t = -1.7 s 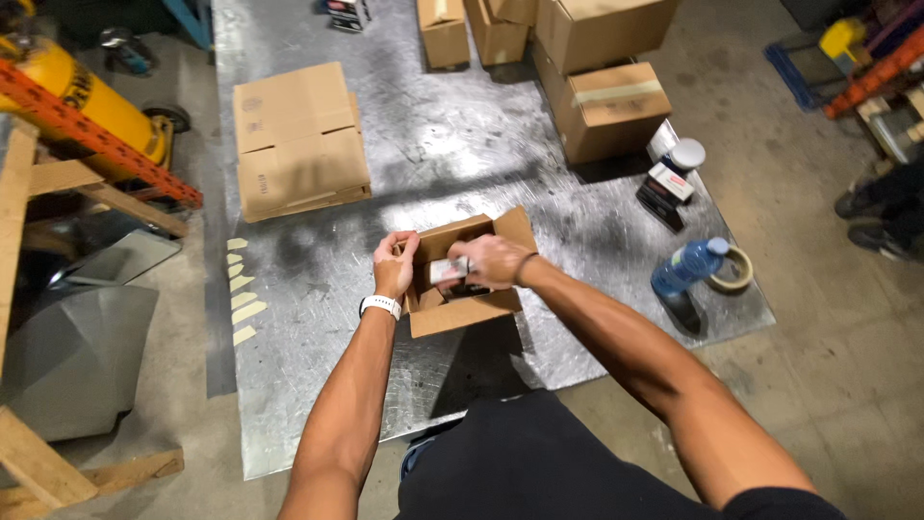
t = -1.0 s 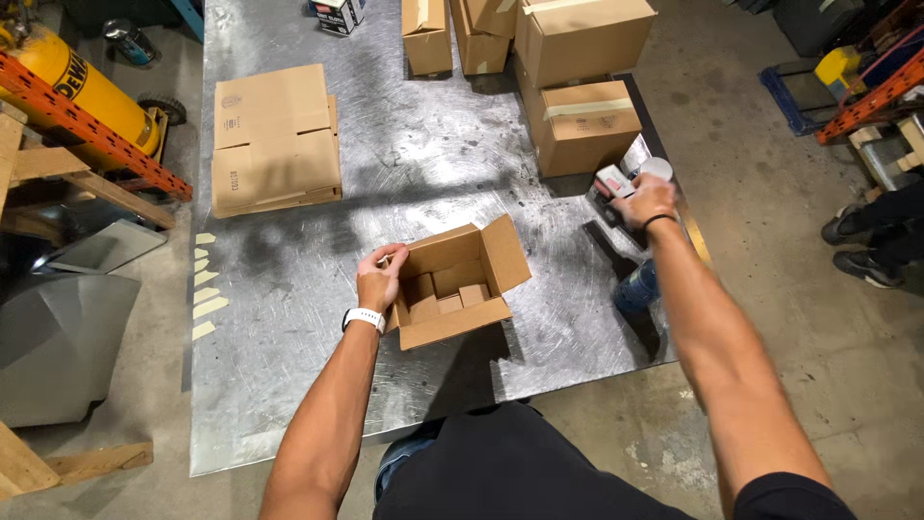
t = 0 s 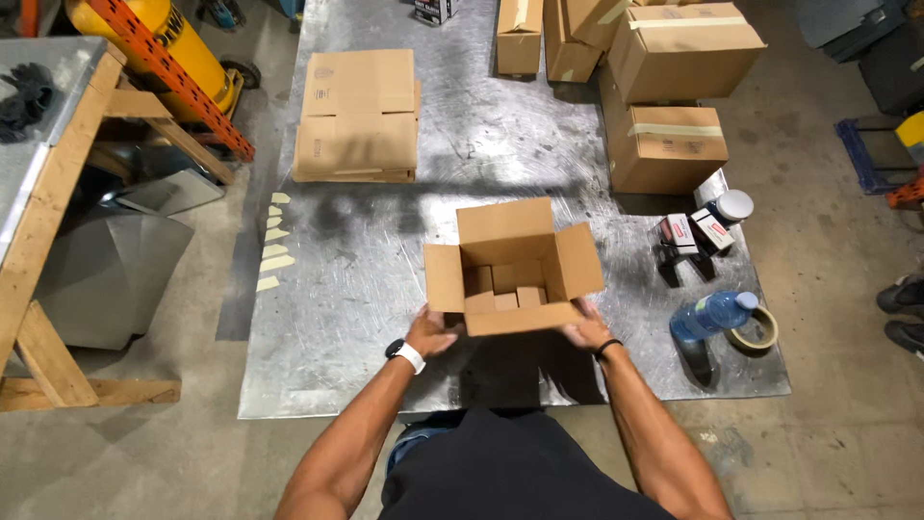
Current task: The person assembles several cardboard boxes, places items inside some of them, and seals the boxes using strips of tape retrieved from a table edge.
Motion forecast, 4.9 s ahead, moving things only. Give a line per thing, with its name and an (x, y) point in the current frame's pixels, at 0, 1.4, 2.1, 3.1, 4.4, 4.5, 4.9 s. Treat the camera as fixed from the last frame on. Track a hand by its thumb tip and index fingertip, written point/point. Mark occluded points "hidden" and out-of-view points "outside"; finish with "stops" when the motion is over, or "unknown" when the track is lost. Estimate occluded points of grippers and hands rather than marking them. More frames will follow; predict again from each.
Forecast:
small brown cardboard box: (511, 270) (489, 288) (491, 288) (493, 288) (486, 289) stops
left hand: (458, 323)/(455, 294) (441, 284)/(439, 283) (443, 289)/(440, 295) (441, 286)/(437, 289) (408, 275)/(419, 274) (405, 273)/(418, 280) (419, 264)/(418, 286)
right hand: (571, 326)/(578, 323) (517, 293)/(532, 267) (514, 294)/(528, 268) (518, 294)/(532, 268) (517, 293)/(543, 267) (517, 295)/(547, 263) (516, 291)/(535, 257)

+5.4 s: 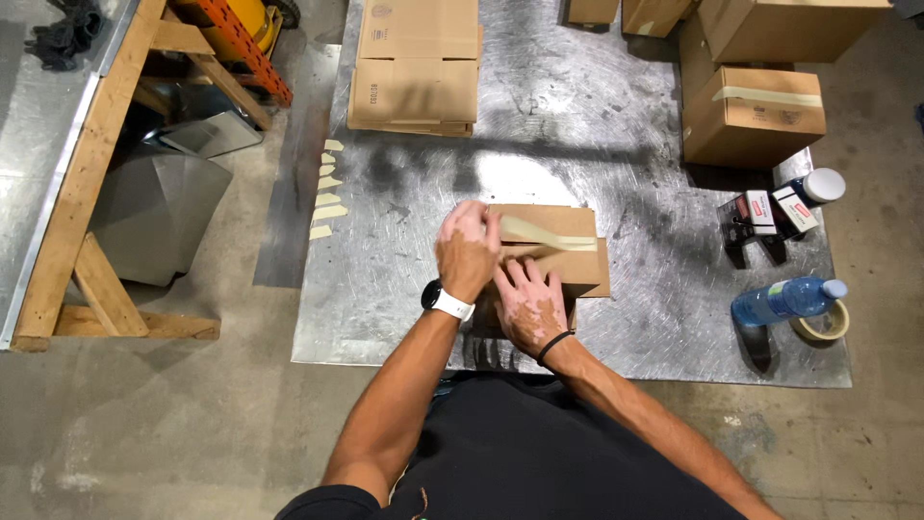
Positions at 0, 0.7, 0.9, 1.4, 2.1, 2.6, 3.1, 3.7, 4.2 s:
small brown cardboard box: (549, 253) (538, 235) (575, 268) (527, 253) stops
short strip of masking tape: (541, 234) (756, 257) (825, 209) (489, 203) (226, 259) (228, 232) (310, 270) stops
left hand: (497, 214)/(490, 226) (846, 143)/(854, 138) (916, 73)/(921, 76) (466, 140)/(463, 140) (217, 242)/(224, 244) (216, 240)/(223, 246) (303, 272)/(308, 271) (321, 274)/(325, 272) (321, 284)/(310, 272)
right hand: (499, 305)/(495, 265) (486, 294)/(503, 287) (490, 297)/(501, 293) (511, 244)/(536, 263) (230, 215)/(240, 209) (254, 218)/(263, 222) (320, 265)/(334, 269) (310, 262)/(325, 268) (311, 267)/(335, 273)

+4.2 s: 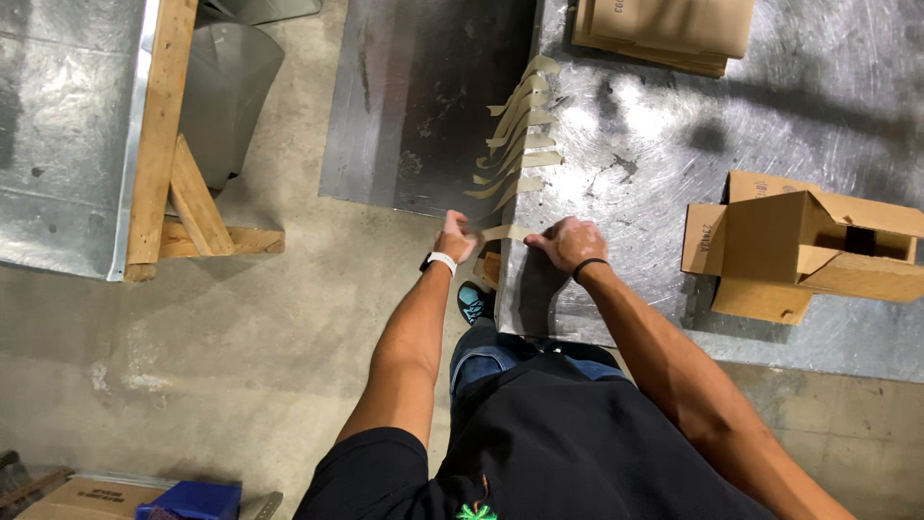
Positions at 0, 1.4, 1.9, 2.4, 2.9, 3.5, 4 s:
small brown cardboard box: (808, 250) (843, 264) (851, 263) (779, 248) outside (767, 227) (766, 212)
short strip of masking tape: (504, 233) (565, 240) stops
left hand: (493, 240)/(473, 222) (907, 275)/(871, 227) (834, 258)/(843, 218) (863, 254)/(764, 205) (855, 186)/(832, 197) (757, 292)/(789, 275) (799, 257)/(753, 221)
right hand: (531, 236)/(547, 243) (890, 315)/(885, 263) (904, 308)/outside (846, 267)/(865, 250) outside (837, 295)/(833, 280) (889, 259)/(897, 229)

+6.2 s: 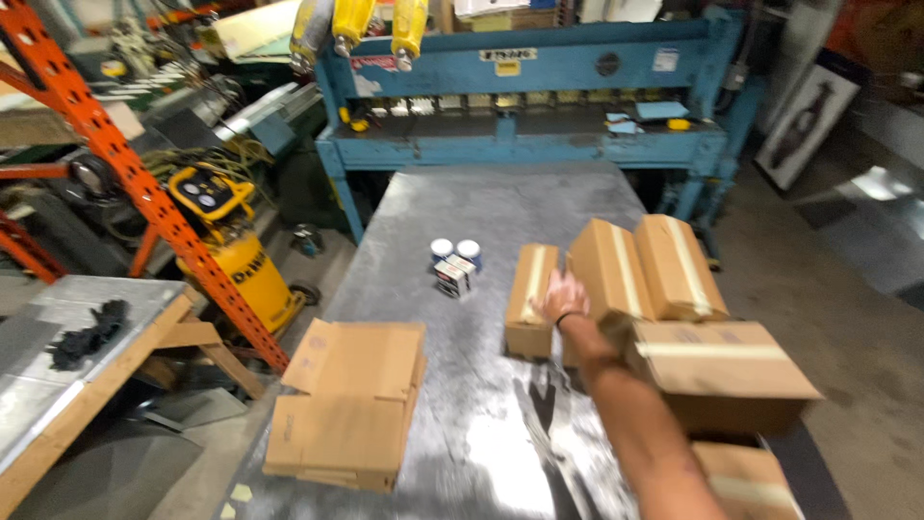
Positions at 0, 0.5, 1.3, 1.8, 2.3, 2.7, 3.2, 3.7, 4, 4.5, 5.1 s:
long narrow cardboard box: (531, 296) (548, 299) outside outside outside outside outside outside outside outside outside
long strip of masking tape: (534, 280) (552, 285) outside outside outside outside outside outside outside outside hidden
right hand: (537, 302)/(557, 281) (515, 328)/(561, 304) outside outside outside outside outside outside outside outside outside

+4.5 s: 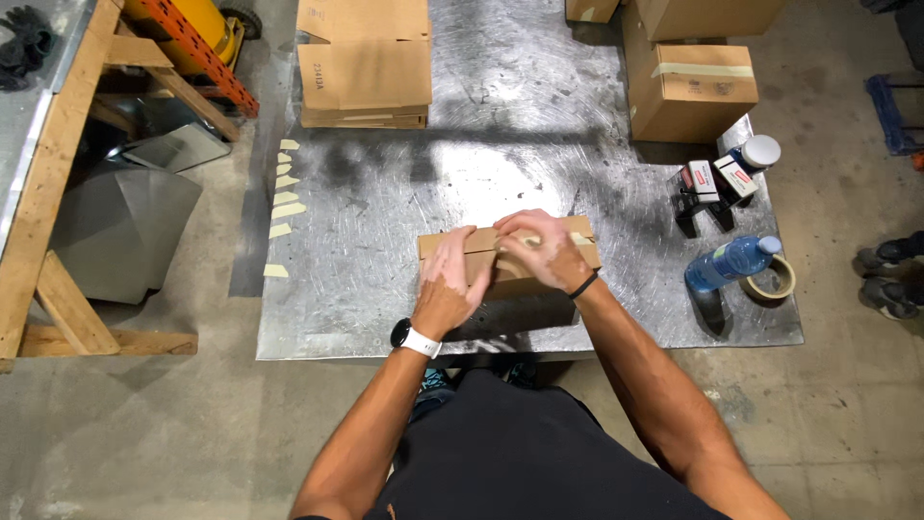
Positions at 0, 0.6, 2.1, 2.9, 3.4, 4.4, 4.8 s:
long narrow cardboard box: (508, 257) (510, 259) (525, 254) (525, 254) (525, 254) (518, 248) (533, 237)
long strip of masking tape: (531, 240) (687, 189) (245, 293) (268, 289) (266, 283) (282, 283) (282, 283)
left hand: (480, 260)/(477, 238) (518, 287)/(490, 230) (245, 295)/(248, 291) (269, 290)/(275, 292) (270, 294)/(277, 289) (458, 229)/(453, 225) (493, 260)/(484, 196)
right hand: (499, 243)/(498, 244) (731, 139)/(733, 143) (264, 288)/(273, 293) (282, 285)/(298, 287) (275, 282)/(308, 277) (571, 223)/(576, 223) (574, 245)/(580, 198)

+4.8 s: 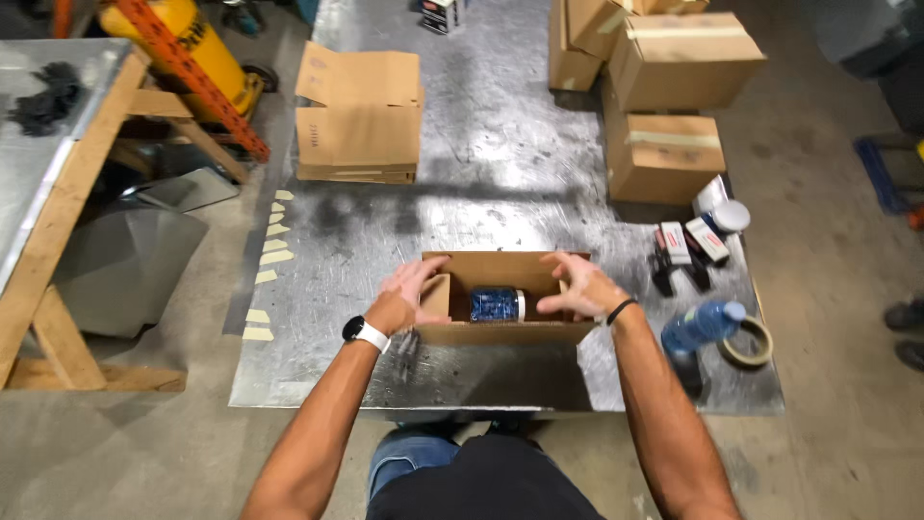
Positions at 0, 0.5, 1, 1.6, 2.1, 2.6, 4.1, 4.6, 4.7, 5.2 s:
long narrow cardboard box: (504, 298) (508, 293) (507, 307) (506, 303) (507, 309) (505, 309) (469, 300) (471, 245) (469, 249) (487, 282)
blue jar with white lid: (497, 305) (497, 305) (497, 305) (491, 309) (595, 223) (630, 229) (618, 226) stops
left hand: (456, 323)/(451, 260) (463, 310)/(445, 283) (467, 326)/(460, 279) (479, 355)/(455, 272) (482, 353)/(438, 262) (492, 356)/(447, 261) (360, 288)/(378, 300) (399, 284)/(355, 250) (370, 274)/(326, 253) (410, 275)/(395, 274)
right hand: (534, 312)/(543, 265) (531, 328)/(550, 258) (526, 371)/(538, 274) (513, 328)/(513, 300) (599, 228)/(615, 192) (614, 230)/(646, 210) (573, 305)/(550, 302) (530, 289)/(538, 282) (528, 310)/(536, 301) (545, 308)/(563, 279)

